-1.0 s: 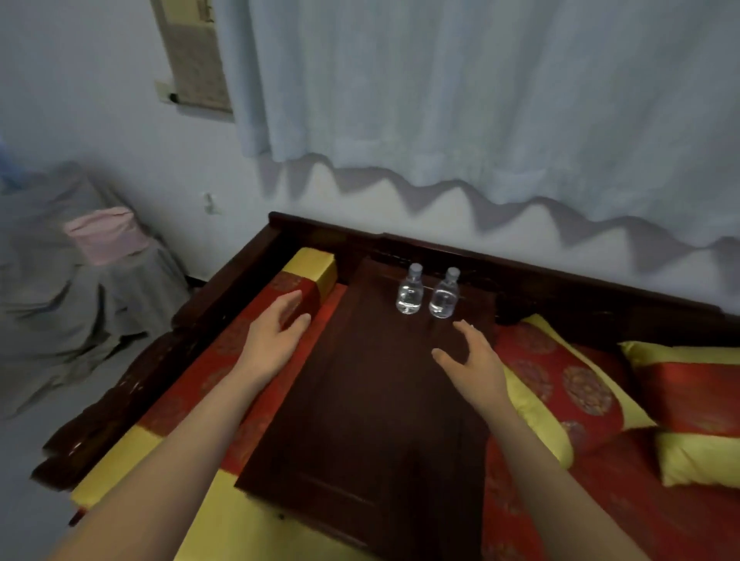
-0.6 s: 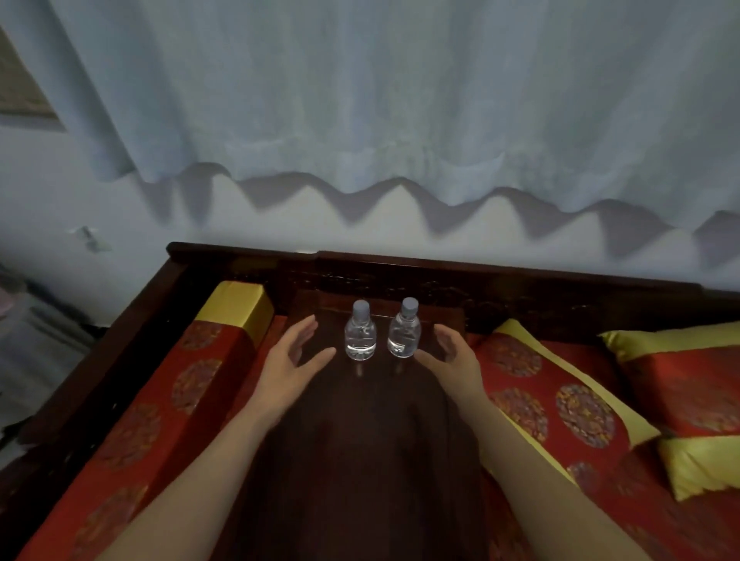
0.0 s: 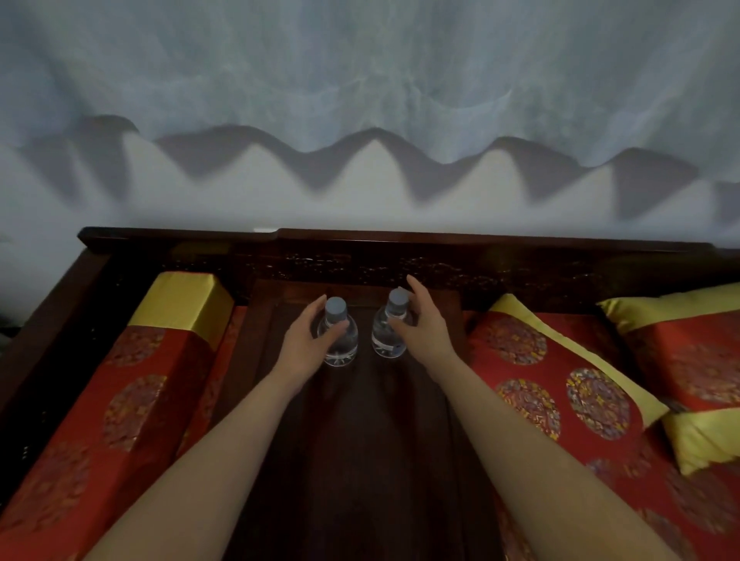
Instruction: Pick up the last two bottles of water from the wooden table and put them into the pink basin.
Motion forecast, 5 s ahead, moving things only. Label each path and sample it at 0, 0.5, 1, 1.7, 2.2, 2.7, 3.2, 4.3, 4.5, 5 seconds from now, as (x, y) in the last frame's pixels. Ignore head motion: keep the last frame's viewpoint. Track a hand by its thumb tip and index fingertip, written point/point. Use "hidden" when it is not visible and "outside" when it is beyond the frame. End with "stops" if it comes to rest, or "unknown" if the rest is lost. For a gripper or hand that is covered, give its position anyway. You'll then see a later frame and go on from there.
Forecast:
small clear water bottle with grey cap: (338, 335) (330, 341) (298, 362) outside hidden hidden hidden hidden outside outside
small clear water bottle with grey cap: (392, 327) (395, 338) (417, 365) outside hidden hidden hidden hidden hidden outside
left hand: (346, 324)/(327, 295) (333, 329)/(330, 316) (298, 342)/(295, 322) outside unknown
right hand: (392, 321)/(409, 278) (397, 327)/(401, 297) (425, 349)/(435, 318) outside unknown

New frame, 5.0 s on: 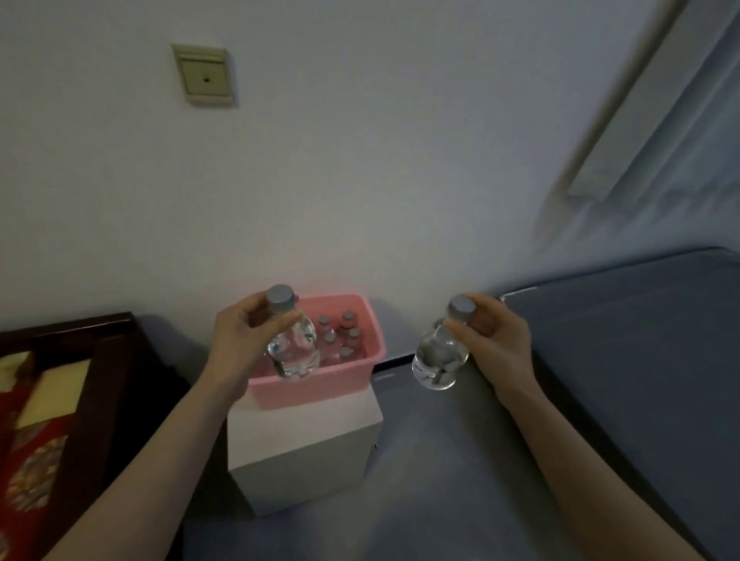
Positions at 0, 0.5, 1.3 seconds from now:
small clear water bottle with grey cap: (291, 338) (245, 319) (264, 366)
small clear water bottle with grey cap: (443, 348) (307, 313) (291, 359)
left hand: (298, 315)/(290, 292) (251, 309)/(242, 302) (255, 372)/(266, 365)
right hand: (445, 328)/(453, 304) (313, 306)/(319, 290) (298, 366)/(292, 358)

